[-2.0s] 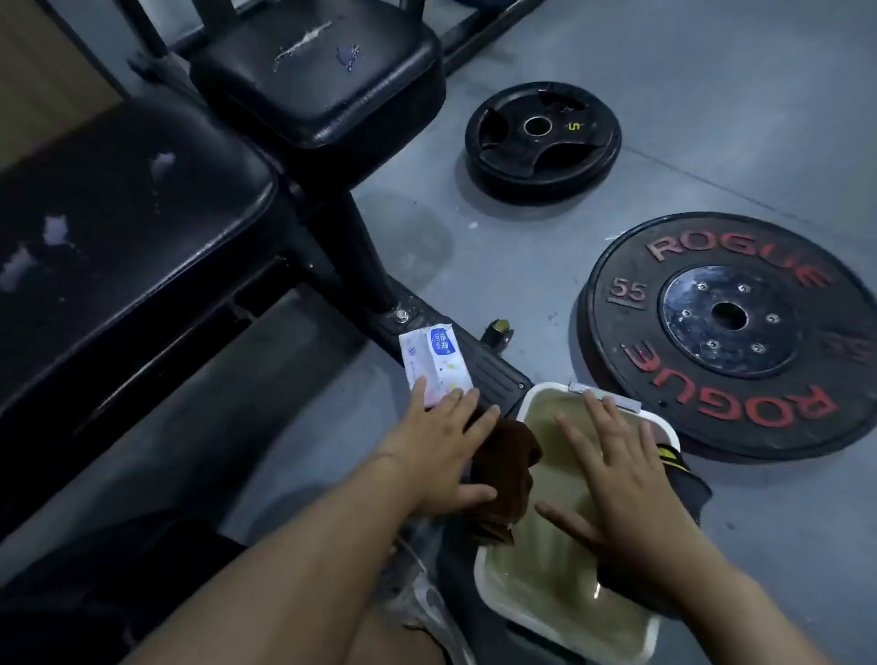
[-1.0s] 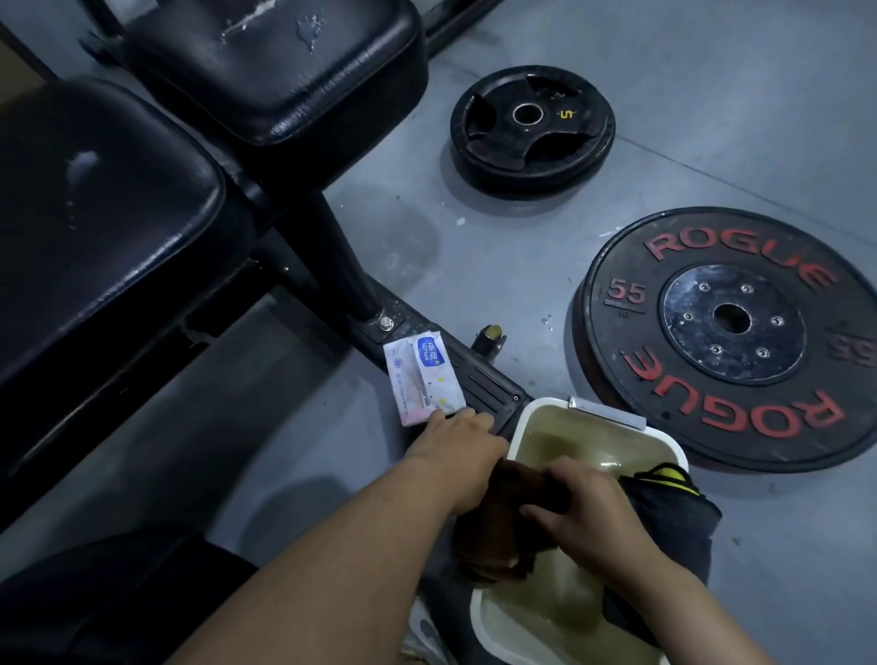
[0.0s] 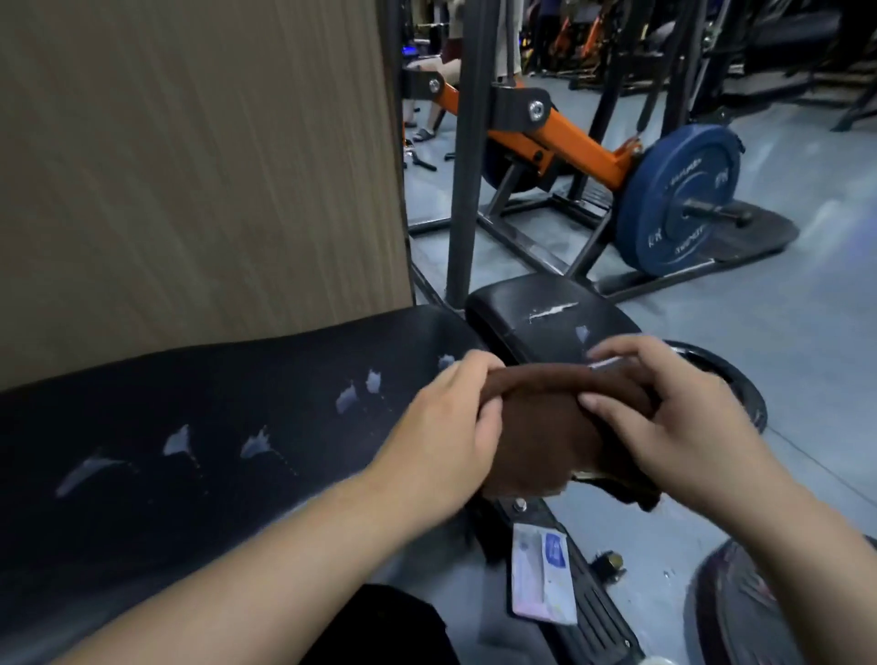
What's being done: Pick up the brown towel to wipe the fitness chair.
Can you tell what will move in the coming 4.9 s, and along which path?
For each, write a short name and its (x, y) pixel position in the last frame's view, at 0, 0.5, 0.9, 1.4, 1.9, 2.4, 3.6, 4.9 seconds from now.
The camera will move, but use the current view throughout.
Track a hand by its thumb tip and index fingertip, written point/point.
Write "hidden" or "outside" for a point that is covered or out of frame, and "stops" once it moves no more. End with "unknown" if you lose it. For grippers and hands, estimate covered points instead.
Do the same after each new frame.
brown towel: (555, 428) (452, 392) (468, 374) (504, 348) (585, 332) (517, 308) (511, 305) (567, 301)
left hand: (495, 397)/(510, 380) (414, 369)/(400, 319) (419, 395)/(383, 329) (449, 396)/(419, 339) (484, 363)/(449, 321) (485, 376)/(449, 328) stops
right hand: (585, 404)/(589, 364) (453, 349)/(478, 314) (423, 389)/(441, 342) (493, 360)/(494, 330) (589, 325)/(600, 311) (485, 325)/(486, 290) (475, 325)/(471, 295) (565, 293)/(578, 272)

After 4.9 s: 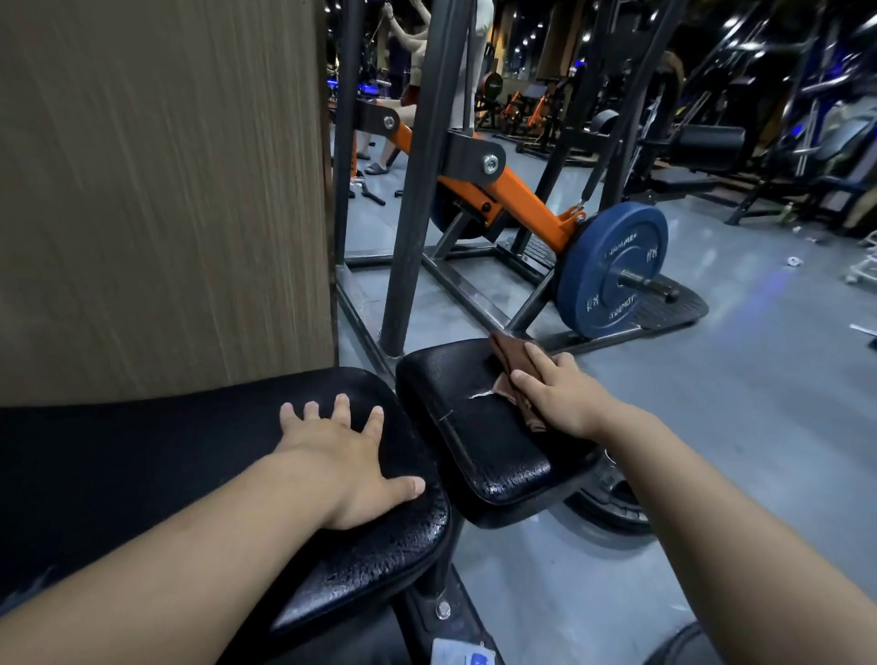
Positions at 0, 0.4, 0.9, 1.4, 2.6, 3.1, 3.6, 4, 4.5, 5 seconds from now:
brown towel: (515, 377) (550, 453) (487, 442) (436, 357) (342, 495) (339, 391) (321, 400) (317, 473) (302, 522) (299, 506)
left hand: (421, 476)/(378, 400) (421, 477)/(378, 402) (419, 478)/(376, 401) (416, 476)/(373, 399) (210, 581)/(173, 433) (221, 597)/(187, 446) (224, 594)/(187, 448) (223, 597)/(180, 447) (203, 612)/(165, 448) outside
right hand: (514, 369)/(528, 343) (552, 462)/(554, 405) (442, 461)/(445, 396) (389, 373)/(394, 336) (297, 538)/(295, 463) (302, 400)/(312, 363) (284, 411)/(290, 374) (254, 488)/(260, 434) (210, 544)/(241, 470) (206, 513)/(235, 447)

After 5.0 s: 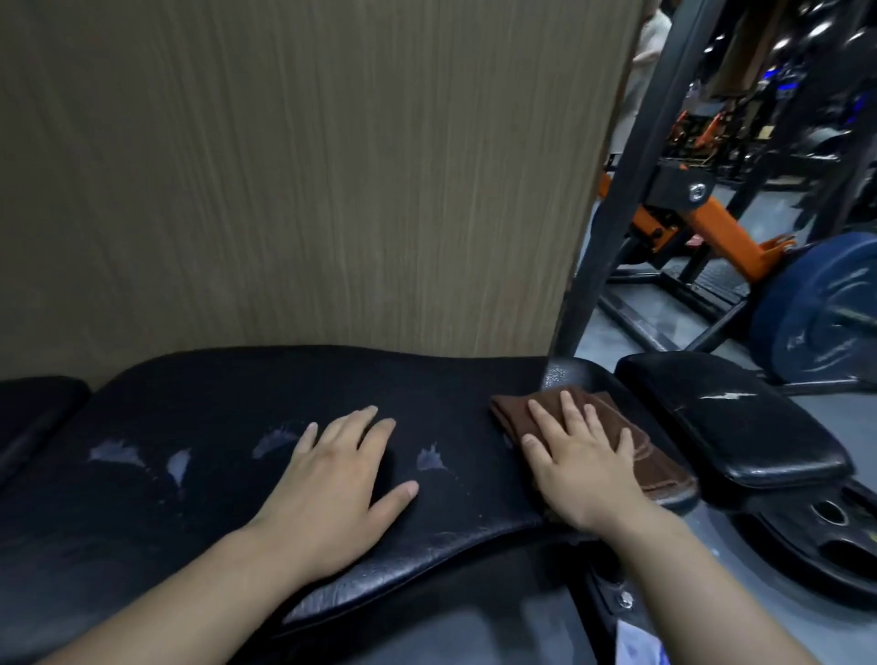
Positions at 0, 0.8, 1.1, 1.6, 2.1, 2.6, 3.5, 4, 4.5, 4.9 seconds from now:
brown towel: (586, 441) (546, 386) (519, 437) (474, 456) (460, 374) (437, 450) (443, 378) (405, 414) (361, 506) (357, 438)
left hand: (419, 474)/(394, 404) (373, 526)/(362, 498) (368, 527)/(356, 504) (366, 529)/(356, 511) (367, 534)/(357, 513) (366, 526)/(353, 507) (261, 540)/(251, 540) (263, 542)/(249, 541) (249, 544)/(236, 543) (175, 543)/(157, 549)
right hand: (527, 430)/(531, 394) (501, 384)/(502, 360) (470, 437)/(469, 400) (415, 469)/(419, 419) (414, 373)/(423, 348) (395, 478)/(382, 430) (394, 380)/(400, 353) (359, 433)/(353, 394) (297, 545)/(295, 474) (300, 463)/(301, 416)

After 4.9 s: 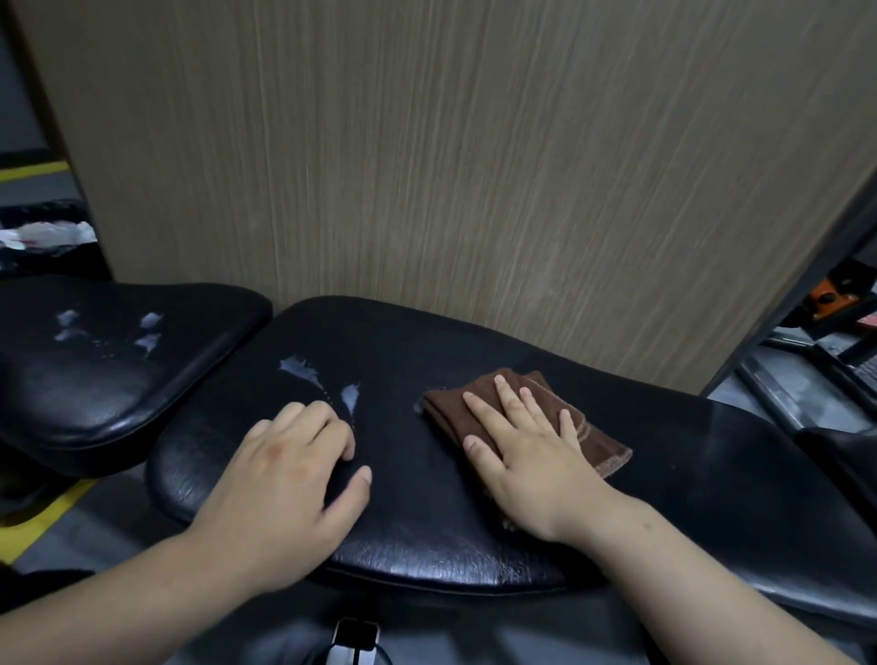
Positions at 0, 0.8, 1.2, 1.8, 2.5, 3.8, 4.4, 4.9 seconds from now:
brown towel: (523, 425) (517, 387) (451, 463) (468, 375) (428, 404) (421, 353) (314, 447) (381, 318)
left hand: (364, 468)/(344, 468) (356, 473)/(346, 474) (320, 464)/(317, 471) (310, 471)/(303, 460) (295, 465)/(298, 467) (208, 469)/(205, 443) (174, 454)/(202, 377) (191, 457)/(202, 382)
right hand: (468, 432)/(467, 386) (468, 393)/(464, 357) (394, 494)/(383, 426) (416, 381)/(418, 345) (382, 423)/(373, 373) (369, 362)/(374, 327) (247, 500)/(239, 421) (334, 324)/(342, 297)

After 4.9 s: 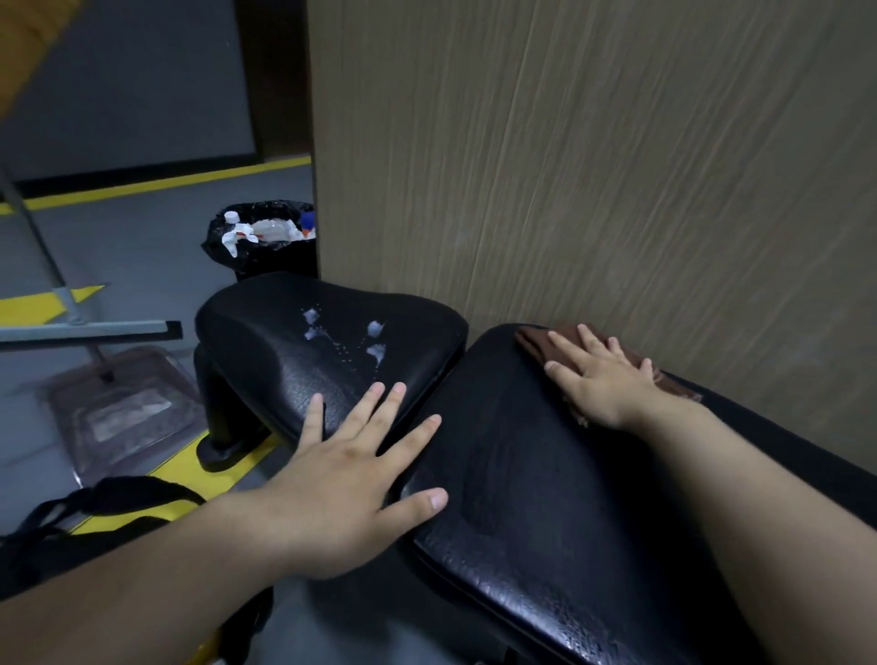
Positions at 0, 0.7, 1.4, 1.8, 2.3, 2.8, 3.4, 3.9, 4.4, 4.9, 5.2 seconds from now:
brown towel: (596, 363) (574, 511) (487, 413) (554, 349) (564, 417) (534, 486) (521, 338) (556, 333) (646, 366) (776, 426) outside
left hand: (440, 493)/(440, 409) (400, 473)/(415, 398) (391, 462)/(406, 387) (384, 459)/(422, 399) (385, 464)/(424, 399) (391, 464)/(423, 400) (491, 457)/(457, 390) (588, 488)/(550, 408) (673, 496)/(628, 422) (717, 502)/(657, 420) (716, 502)/(655, 421)
right hand: (546, 361)/(549, 331) (512, 555)/(496, 460) (422, 440)/(419, 382) (508, 348)/(513, 318) (517, 437)/(506, 382) (489, 538)/(465, 453) (478, 334)/(483, 312) (544, 327)/(546, 314) (628, 360)/(629, 339) (761, 420)/(752, 390) (860, 473)/(836, 433)

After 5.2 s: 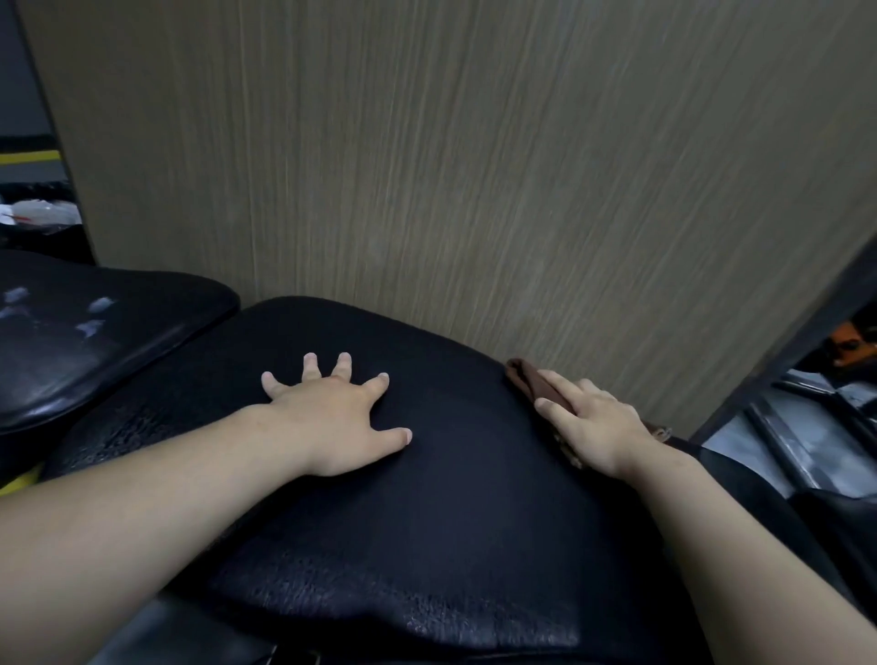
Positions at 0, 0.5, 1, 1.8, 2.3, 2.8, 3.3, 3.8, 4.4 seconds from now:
brown towel: (559, 400) (661, 440) (730, 470) outside outside (587, 617) (403, 593) (225, 538) (156, 428)
left hand: (410, 431)/(385, 370) (412, 430)/(386, 372) (588, 551)/(568, 458) (606, 570)/(576, 471) (523, 524)/(527, 459) (377, 503)/(392, 444) (255, 467)/(278, 410) (86, 401)/(134, 366) (9, 389)/(3, 349)
right hand: (541, 394)/(540, 365) (653, 439)/(641, 409) (720, 470)/(707, 433) outside/(807, 621) outside/(765, 617) (541, 664)/(562, 560) (312, 662)/(377, 543) (107, 594)/(208, 489) (56, 420)/(131, 357)

